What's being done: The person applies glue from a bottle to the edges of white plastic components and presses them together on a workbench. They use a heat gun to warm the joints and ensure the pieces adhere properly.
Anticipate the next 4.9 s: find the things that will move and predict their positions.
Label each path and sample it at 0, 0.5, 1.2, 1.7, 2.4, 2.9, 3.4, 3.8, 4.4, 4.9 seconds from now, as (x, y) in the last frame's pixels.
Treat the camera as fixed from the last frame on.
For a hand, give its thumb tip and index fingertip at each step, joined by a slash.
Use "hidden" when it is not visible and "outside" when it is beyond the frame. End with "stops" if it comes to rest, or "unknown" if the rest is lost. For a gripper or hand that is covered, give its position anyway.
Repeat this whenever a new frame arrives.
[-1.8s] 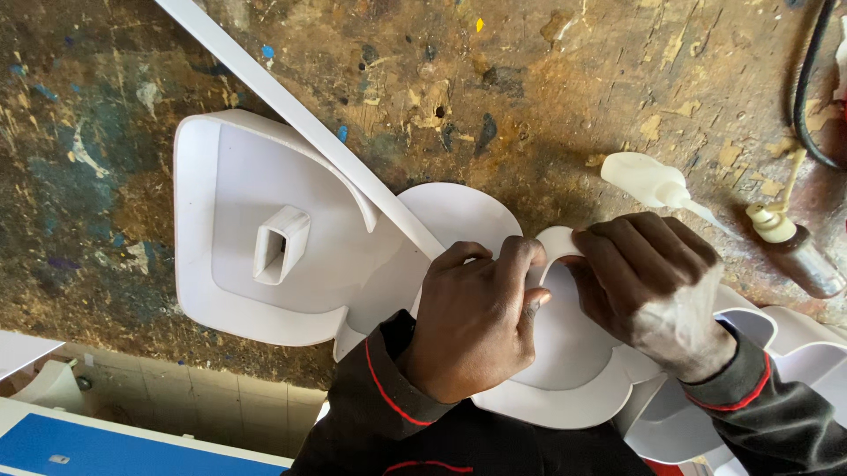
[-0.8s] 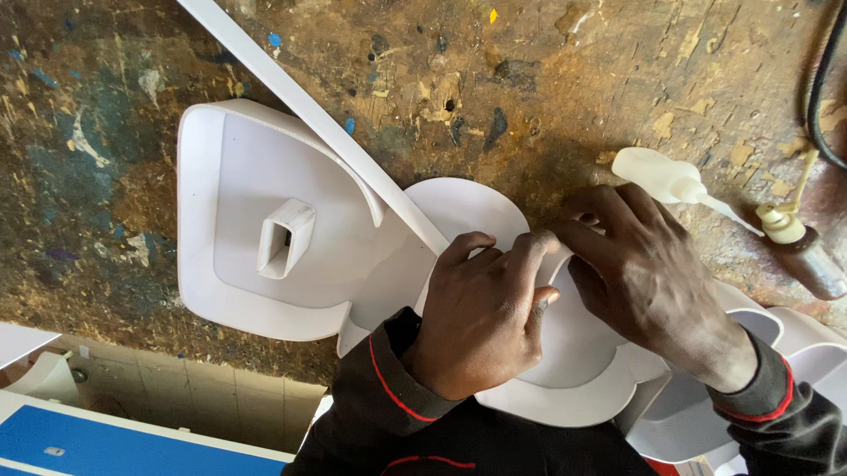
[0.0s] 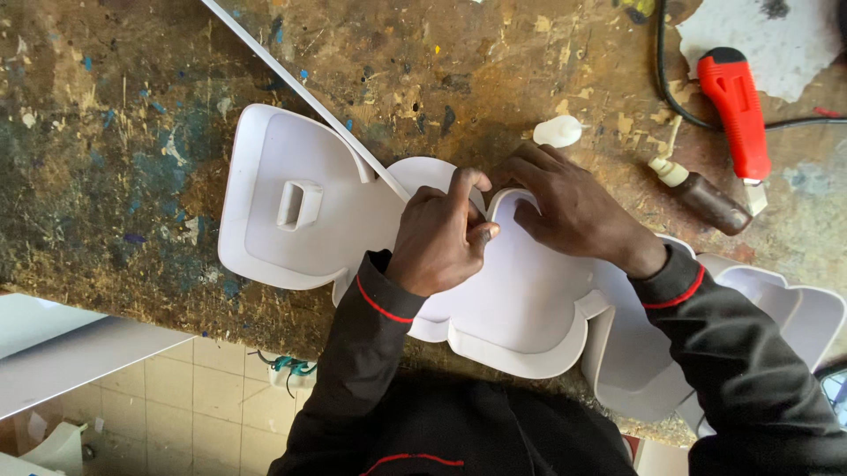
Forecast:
white plastic letter sign: (516, 284) (524, 284) (522, 287) (503, 285) (491, 270) (491, 283) (507, 285) (511, 292) stops
long white plastic strip: (315, 103) (285, 74) (269, 72) (309, 104) (338, 123) (351, 140) (346, 134) (349, 137) (354, 144) (357, 144)
black corded heating tongs: hidden outside outside (661, 166) (527, 199) (517, 220) (512, 198) (513, 219) (491, 252) (487, 246)
left hand: (490, 230)/(488, 189) (493, 225)/(493, 183) (490, 231)/(484, 239) (490, 227)/(476, 214) (491, 222)/(472, 210) (473, 240)/(470, 238) (467, 241)/(472, 245) (465, 254)/(488, 242) (469, 256)/(488, 227) (471, 248)/(485, 241)
right hand: (517, 204)/(498, 190) (629, 189)/(632, 191) (839, 22)/outside (657, 201)/(667, 110) (504, 224)/(526, 203) (511, 240)/(511, 200) (514, 233)/(513, 190) (508, 253)/(507, 212) (522, 289)/(493, 232) (523, 287)/(486, 230)

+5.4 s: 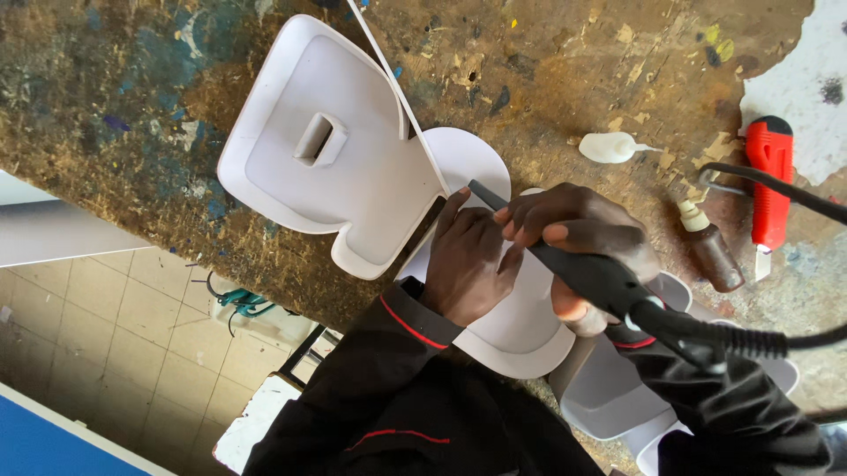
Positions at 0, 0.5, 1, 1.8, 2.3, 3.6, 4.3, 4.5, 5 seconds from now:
white plastic letter sign: (523, 304) (524, 303) (526, 301) (529, 298) (528, 297) (528, 286) (533, 281) (535, 260) (532, 254)
long white plastic strip: (402, 98) (390, 86) (391, 89) (395, 86) (397, 87) (400, 43) (403, 22) (396, 17) (395, 34)
black corded heating tongs: (582, 268) (564, 233) (571, 209) (566, 231) (568, 231) (765, 61) (713, 94) stops
left hand: (515, 238)/(506, 233) (525, 228)/(501, 228) (523, 224)/(503, 225) (507, 234)/(516, 219) (499, 228)/(518, 214) (486, 210)/(511, 209) (516, 212)/(515, 217) (519, 209)/(505, 219) (522, 206)/(508, 219)
right hand: (568, 303)/(550, 237) (553, 310)/(541, 238) (565, 336)/(551, 231) (603, 340)/(547, 263) (599, 337)/(547, 262) outside (558, 221)/(559, 210) (560, 215)/(556, 205) (555, 215)/(556, 209)

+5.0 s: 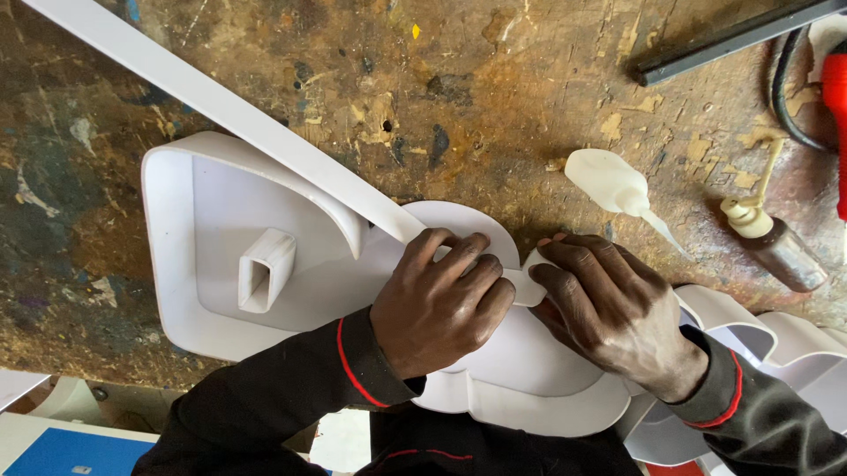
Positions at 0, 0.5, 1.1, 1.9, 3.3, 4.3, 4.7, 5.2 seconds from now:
white plastic letter sign: (523, 350) (521, 356) (528, 362) (539, 363) (551, 353) (558, 384) (556, 395) (556, 404)
long white plastic strip: (238, 116) (239, 121) (223, 122) (221, 149) (217, 177) (282, 234) (305, 252) (331, 266)
black corded heating tongs: (735, 37) (735, 37) (735, 37) (735, 37) hidden outside outside outside
left hand: (496, 275)/(483, 300) (494, 277)/(487, 302) (487, 277)/(500, 285) (467, 277)/(497, 283) (497, 276)/(490, 288) (493, 295)/(506, 308) (473, 313)/(498, 323) (478, 327)/(496, 342)
right hand: (541, 283)/(542, 274) (539, 283)/(539, 274) (541, 280)/(545, 284) (799, 183)/(810, 170) unknown

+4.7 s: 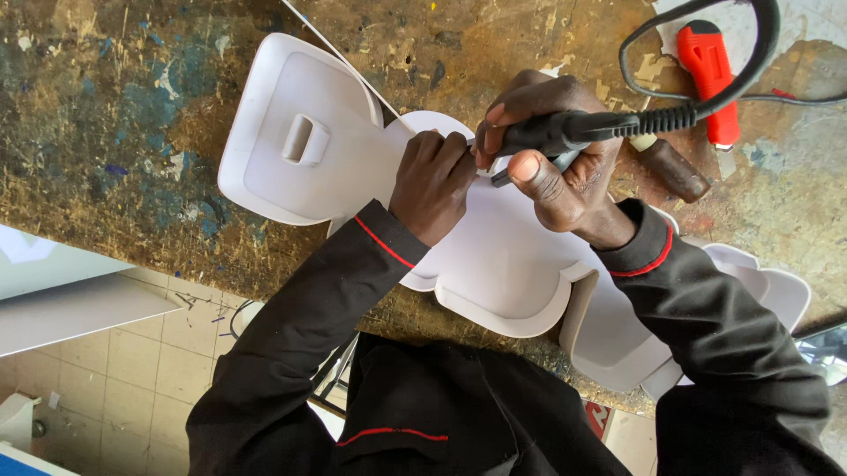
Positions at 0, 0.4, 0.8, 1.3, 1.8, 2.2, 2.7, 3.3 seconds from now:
long white plastic strip: (352, 70) (364, 84) (373, 94) (385, 107) (389, 108) (392, 110) (387, 106) (387, 104)
black corded heating tongs: (540, 136) (531, 131) (514, 137) (502, 158) (499, 153) (498, 143) stops
left hand: (448, 169)/(465, 168) (451, 171)/(462, 184) (456, 176)/(464, 190) (463, 180)/(469, 177) (464, 185)/(469, 172) (466, 190)/(471, 175) stops
right hand: (515, 165)/(501, 119) (514, 163)/(495, 102) (508, 168)/(490, 110) (512, 188)/(490, 125) (504, 181)/(493, 142) stops

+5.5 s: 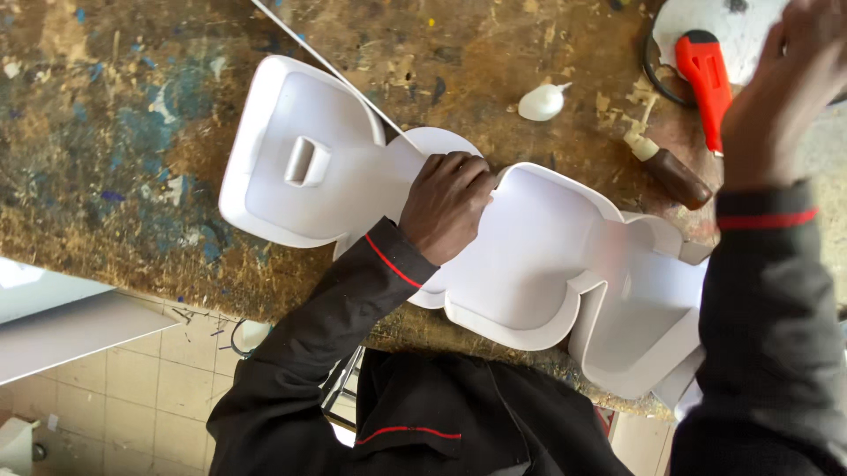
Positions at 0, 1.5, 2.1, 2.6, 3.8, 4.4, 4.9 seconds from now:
white plastic letter sign: (513, 254) (503, 228) (501, 201) (506, 205) (513, 214) (522, 214) (526, 212)
long white plastic strip: (340, 77) (376, 43) (371, 41) (347, 51) (360, 45) (389, 35) (389, 25)
left hand: (488, 192)/(489, 188) (476, 177)/(479, 171) (488, 162)/(475, 167) (493, 163)/(473, 184) (492, 159)/(471, 181) (503, 164)/(495, 169) (506, 167)/(495, 174)

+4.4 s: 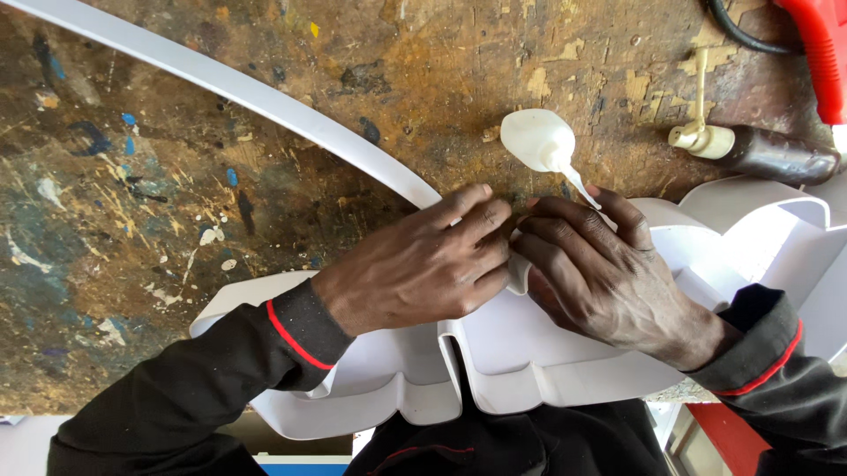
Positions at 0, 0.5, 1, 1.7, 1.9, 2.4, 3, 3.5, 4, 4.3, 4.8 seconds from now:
white plastic letter sign: (543, 331) (546, 326) (532, 314) (538, 315) (540, 323) (547, 334) (558, 335) (563, 342) (565, 332) (578, 322) (576, 321)
long white plastic strip: (251, 93) (243, 80) (244, 76) (283, 74) (285, 75) (276, 72) (279, 81) (260, 86) (265, 112) (240, 96) (261, 101)
white glue bottle: (539, 140) (539, 140) (539, 140) (539, 140) (539, 140) (539, 140) (539, 140) (652, 287) (554, 362) (529, 357) (523, 359)
left hand: (498, 250)/(488, 254) (503, 246)/(489, 261) (520, 255)/(510, 248) (525, 263)/(515, 257) (527, 251)/(510, 262) (526, 263)/(517, 263) (494, 245)/(517, 266) (472, 233)/(510, 264) (492, 251)/(494, 276) (491, 247)/(497, 273) (488, 243)/(499, 272)
right hand: (531, 264)/(518, 237) (547, 264)/(524, 243) (541, 250)/(533, 236) (546, 254)/(534, 239) (545, 252)/(532, 241) (567, 257)/(557, 216) (544, 175)/(544, 101) (609, 321)/(683, 275) (554, 393)/(557, 386) (534, 390)/(521, 384) (528, 390)/(516, 381)

